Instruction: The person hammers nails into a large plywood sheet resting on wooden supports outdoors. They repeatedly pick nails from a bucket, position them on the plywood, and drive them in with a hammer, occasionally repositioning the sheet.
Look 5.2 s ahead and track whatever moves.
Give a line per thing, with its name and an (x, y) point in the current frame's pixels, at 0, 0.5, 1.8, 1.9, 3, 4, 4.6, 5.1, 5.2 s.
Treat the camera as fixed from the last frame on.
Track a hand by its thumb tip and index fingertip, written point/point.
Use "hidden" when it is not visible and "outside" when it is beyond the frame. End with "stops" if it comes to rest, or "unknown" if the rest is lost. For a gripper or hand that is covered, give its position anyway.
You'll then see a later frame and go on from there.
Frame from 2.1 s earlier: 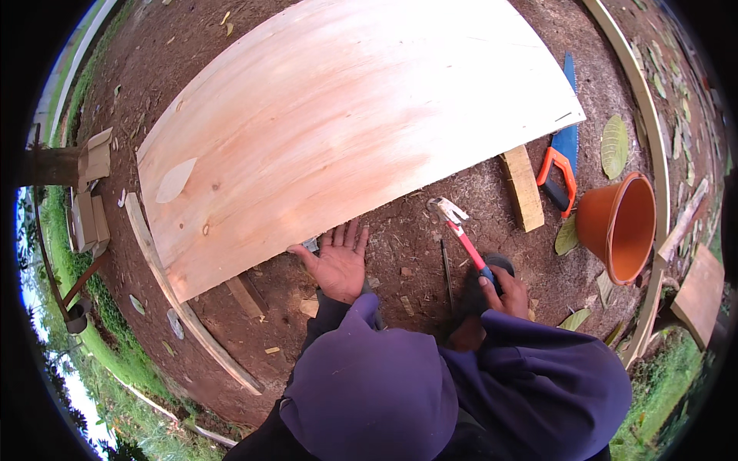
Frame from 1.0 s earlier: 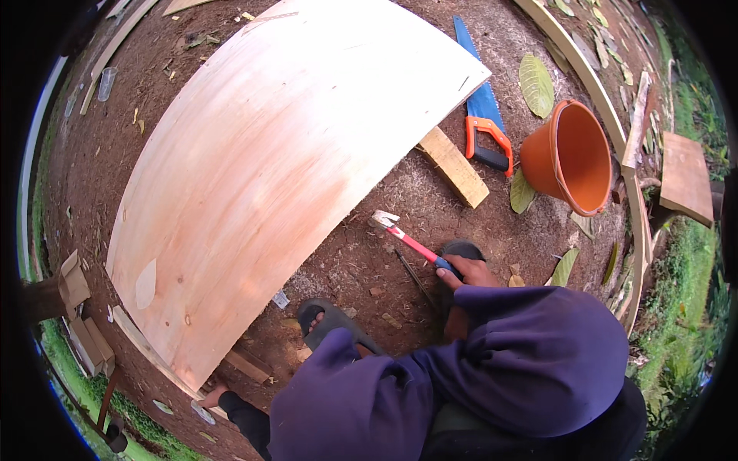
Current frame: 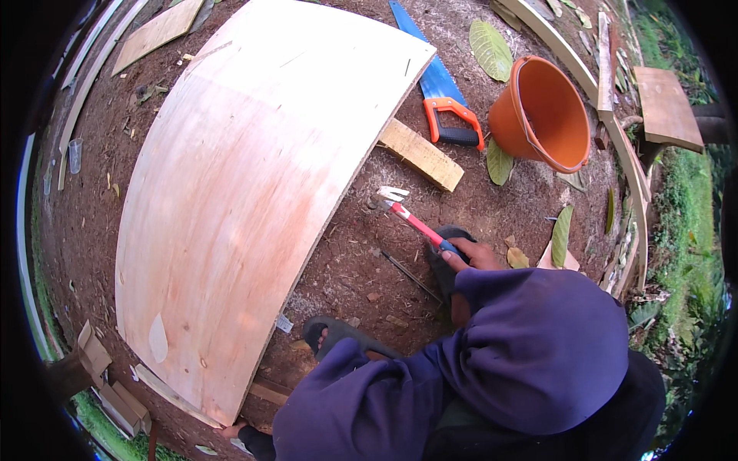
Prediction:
claw hammer with red and blue handle: (420, 226) (420, 199) (454, 95) (454, 95) (497, 27) (552, 15) (618, 56) (516, 61) (449, 100)
large plywood sheet: (244, 184) (234, 185) (244, 165) stops
left hand: (208, 421)/(209, 415) (205, 427)/(207, 416) (371, 156)/(348, 101) (370, 155)/(348, 101) unknown
right hand: (446, 255)/(444, 245) (442, 235)/(439, 229) (482, 143)/(492, 144) (483, 143)/(494, 144) (523, 87)/(528, 100) (554, 58)/(539, 71) (568, 83)/(539, 85) (499, 123)/(502, 128) (478, 138)/(490, 143)

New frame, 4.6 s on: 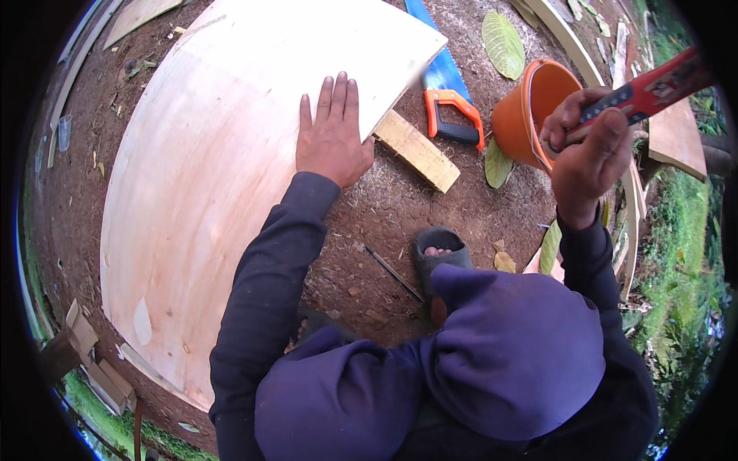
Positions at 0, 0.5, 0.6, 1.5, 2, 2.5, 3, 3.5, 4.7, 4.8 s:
claw hammer with red and blue handle: (652, 90) (534, 65) (455, 95) (466, 94) (445, 201) (452, 206) stops
handful of nails: hidden hidden hidden hidden hidden hidden hidden (508, 109) (360, 201) (349, 207)
right hand: (592, 107)/(558, 100) (506, 131)/(509, 135) (482, 141)/(493, 147) (478, 149)/(491, 157) (482, 223)/(491, 211) (516, 112)/(513, 109) (511, 123)/(509, 105) (502, 121)/(507, 111) (361, 220)/(350, 196) (346, 227)/(338, 197)

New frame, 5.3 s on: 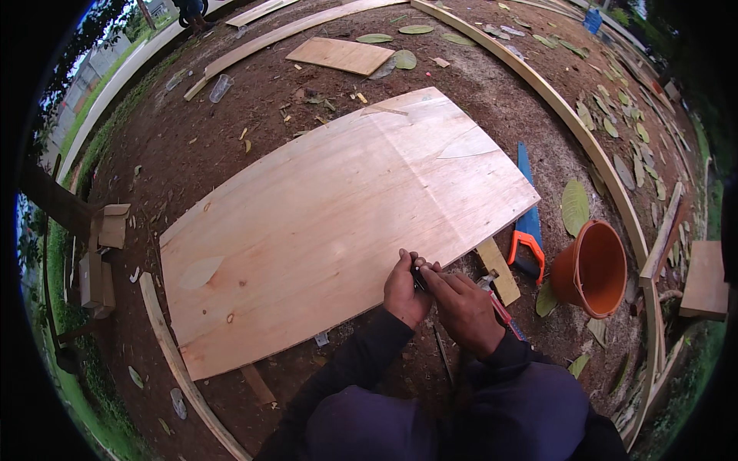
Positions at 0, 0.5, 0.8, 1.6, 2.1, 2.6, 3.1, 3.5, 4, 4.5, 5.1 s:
claw hammer with red and blue handle: (502, 311) (502, 311) (502, 311) (498, 306) (497, 310) (532, 266) (516, 251) (521, 243) (538, 231) (579, 227) (518, 245)
handful of nails: (419, 277) (430, 286) (446, 305) hidden hidden hidden hidden hidden hidden hidden hidden
single steel nail: hidden (447, 290) (458, 289) (458, 229) (478, 226) (485, 222) (484, 222) (485, 224) (483, 226) stops
left hand: (403, 247)/(415, 255) (423, 250)/(435, 256) (451, 286)/(455, 294) (456, 234)/(454, 233) (476, 229)/(474, 228) (482, 225)/(480, 224) (479, 226)/(478, 224) (481, 226)/(480, 225) (482, 227)/(479, 225) (474, 217)/(472, 214) (467, 210)/(465, 209)
right hand: (444, 298)/(429, 266) (457, 285)/(453, 276) (465, 292)/(461, 285) (509, 335)/(518, 319) (507, 342)/(511, 331) (527, 314)/(527, 306) (526, 296)/(533, 288) (531, 293)/(537, 286) (541, 288)/(546, 277) (547, 287)/(552, 276) (534, 292)/(538, 289)

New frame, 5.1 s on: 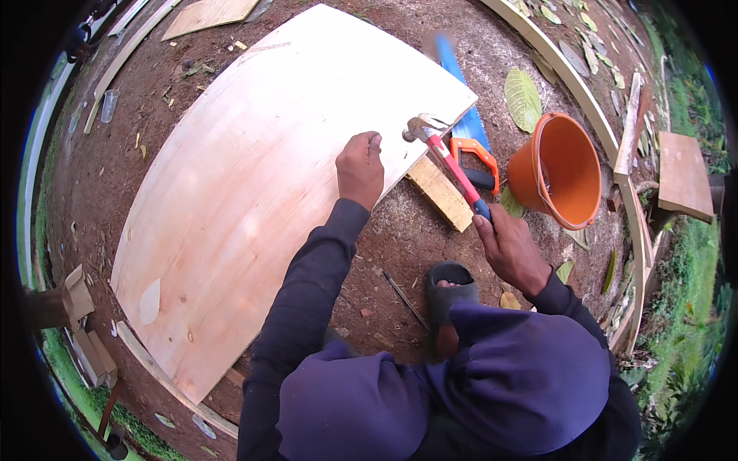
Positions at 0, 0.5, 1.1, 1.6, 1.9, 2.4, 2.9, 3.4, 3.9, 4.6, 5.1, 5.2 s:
claw hammer with red and blue handle: (450, 165) (529, 136) (448, 187) (455, 180) (445, 190) (456, 187) (492, 143) (426, 169) (399, 185) (410, 189) (429, 185) (427, 188)
handful of nails: hidden hidden hidden hidden hidden hidden hidden (392, 225) (377, 256) (381, 261) (387, 271) (386, 264)
left hand: (377, 136)/(376, 134) (375, 135)/(373, 134) (380, 138)/(379, 138) (378, 136)/(376, 135) (379, 137)/(378, 136) (380, 136)/(378, 135) (379, 137)/(377, 136) (384, 197)/(400, 189) (374, 229)/(383, 215) (382, 233)/(393, 216) (400, 246)/(406, 239) (404, 248)/(409, 243)
right hand: (483, 221)/(489, 214) (512, 222)/(511, 211) (476, 233)/(483, 222) (471, 231)/(481, 228) (465, 233)/(475, 226) (473, 227)/(482, 225) (502, 185)/(511, 194) (417, 239)/(420, 234) (399, 253)/(401, 252) (407, 255)/(409, 256) (418, 250)/(422, 252) (417, 252)/(421, 254)

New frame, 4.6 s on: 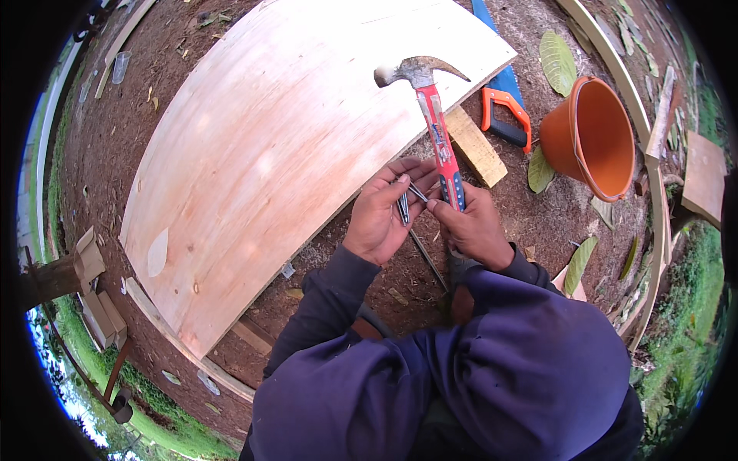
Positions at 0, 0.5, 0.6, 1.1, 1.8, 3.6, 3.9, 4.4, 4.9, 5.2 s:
claw hammer with red and blue handle: (438, 133) (459, 131) (456, 133) (467, 148) (480, 141) (446, 173) (464, 199) (432, 255) (443, 251) (443, 251)
handful of nails: (402, 207) (408, 219) (407, 212) hidden hidden hidden hidden (317, 273) hidden hidden
single steel nail: (419, 192) (425, 187) (424, 189) (381, 145) (379, 143) (386, 154) (390, 145) stops
left hand: (405, 176)/(418, 159) (424, 192)/(431, 186) (428, 195)/(433, 191) (389, 155)/(389, 155) (380, 149)/(375, 148) (387, 158)/(383, 156) (376, 203)/(371, 201) (294, 250)/(312, 252) (258, 301)/(280, 294) (211, 360)/(222, 352)
right hand: (431, 203)/(433, 205) (443, 200)/(446, 202) (442, 202)/(446, 204) (456, 210)/(458, 212) (476, 211)/(477, 211) (481, 223)/(495, 217) (491, 237)/(503, 227) (459, 229)/(466, 209) (486, 150)/(494, 129) (493, 145)/(502, 118)

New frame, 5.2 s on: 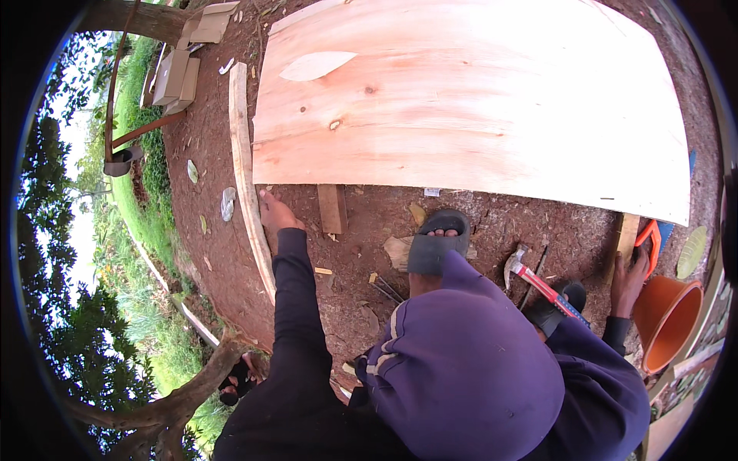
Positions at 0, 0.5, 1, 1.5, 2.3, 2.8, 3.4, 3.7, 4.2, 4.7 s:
claw hammer with red and blue handle: (544, 289) (544, 289) (544, 289) (544, 289) (544, 289) (544, 289) (544, 289) (542, 288) (588, 287) (619, 240)
left hand: (261, 191)/(275, 192) (236, 170)/(252, 171) (230, 163)/(248, 167) (222, 165)/(243, 159) (231, 155)/(238, 171) (239, 155)/(249, 171) (236, 142)/(236, 158) (302, 85)/(297, 109) (525, 150)/(523, 133) (522, 151)/(522, 132)
right hand: (623, 255)/(642, 245) (619, 253)/(636, 245) (616, 254)/(632, 246) (616, 255)/(633, 247) (616, 253)/(633, 246) (609, 255)/(636, 248) (597, 270)/(614, 254) (543, 296)/(557, 281) (581, 306)/(584, 301) (611, 275)/(617, 263)

